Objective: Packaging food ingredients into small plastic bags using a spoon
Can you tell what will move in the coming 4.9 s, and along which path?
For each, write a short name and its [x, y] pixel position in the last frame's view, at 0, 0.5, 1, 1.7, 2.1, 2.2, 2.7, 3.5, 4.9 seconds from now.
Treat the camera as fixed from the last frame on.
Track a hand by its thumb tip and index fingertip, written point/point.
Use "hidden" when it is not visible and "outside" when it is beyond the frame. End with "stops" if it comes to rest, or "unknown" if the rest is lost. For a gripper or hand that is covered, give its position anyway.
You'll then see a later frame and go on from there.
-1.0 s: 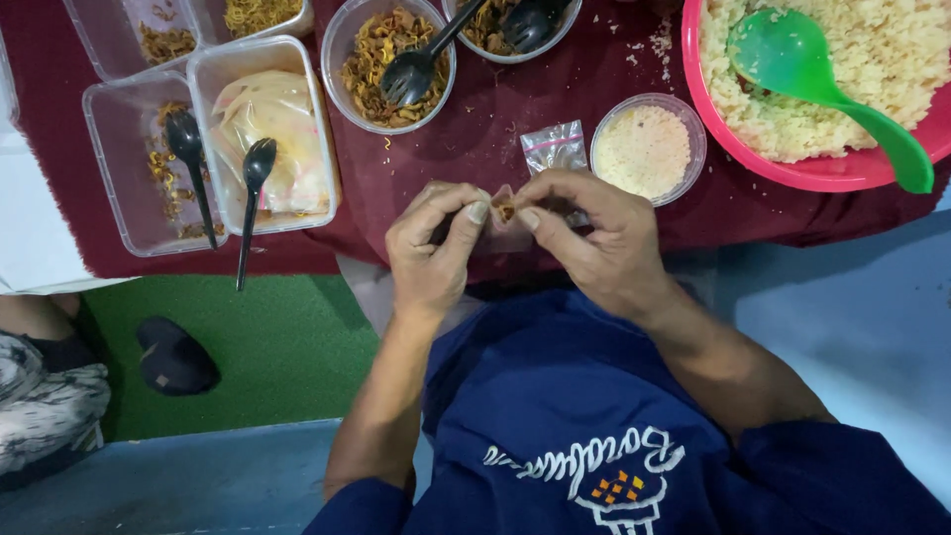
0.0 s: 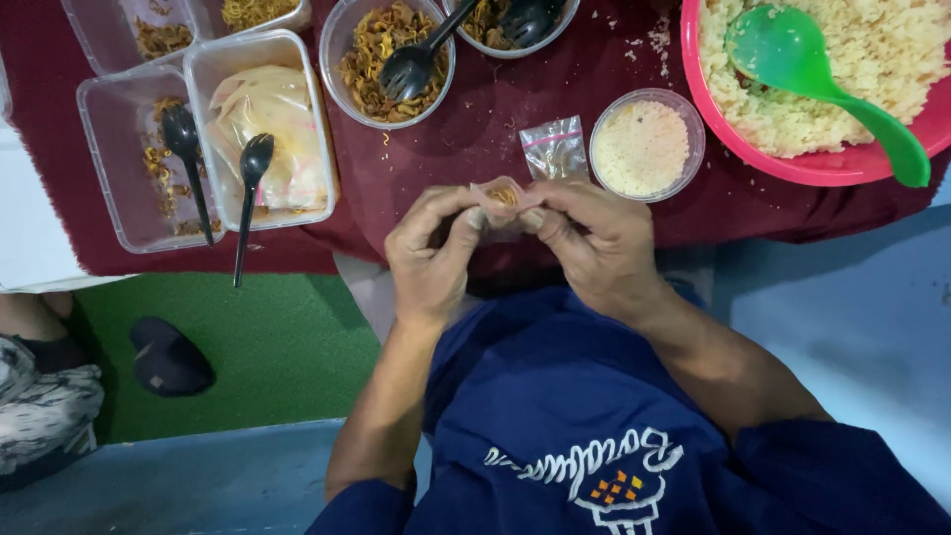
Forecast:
small zip bag of fried topping: [504, 207] [510, 211] [497, 238] [505, 211] [542, 186] [569, 171] hidden hidden hidden
left hand: [483, 208]/[482, 199] [504, 221]/[494, 202] [506, 236]/[491, 201] [461, 199]/[457, 181] [461, 196]/[459, 179] [463, 195]/[461, 178] [465, 194]/[466, 181] [481, 196]/[479, 201] [496, 326]/[482, 327]
right hand: [523, 203]/[519, 196] [536, 197]/[528, 193] [512, 208]/[505, 204] [522, 211]/[521, 190] [496, 218]/[498, 178] [489, 215]/[495, 176] [533, 314]/[535, 296] [638, 274]/[652, 289] [686, 400]/[704, 404]

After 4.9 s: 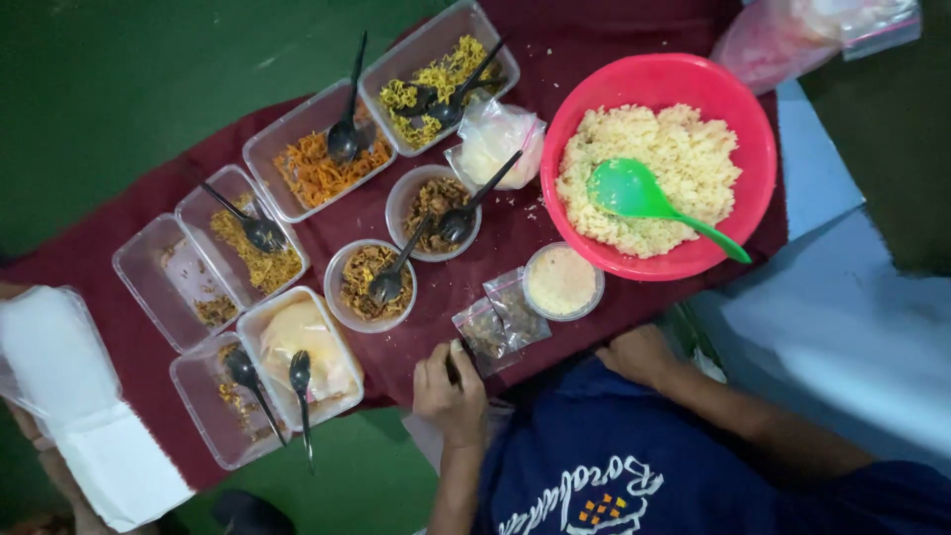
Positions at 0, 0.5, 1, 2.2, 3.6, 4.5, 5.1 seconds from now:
small zip bag of fried topping: [487, 334] [487, 334] [487, 334] [487, 334] [461, 366] [524, 425] [555, 328]
round plastic tub of pale powder: [563, 281] [563, 281] [563, 281] [563, 281] [563, 281] [563, 281] [559, 258]
left hand: [451, 343]/[445, 345] [423, 334]/[416, 337] [418, 282]/[409, 277] [433, 252]/[415, 255] [439, 268]/[425, 253] [465, 280]/[464, 268] [472, 229]/[468, 217]
right hand: [599, 350]/[614, 349] [588, 330]/[596, 334] [561, 308]/[562, 308] [455, 223]/[454, 218] [439, 249]/[439, 240] [493, 264]/[493, 263] [531, 227]/[534, 223]

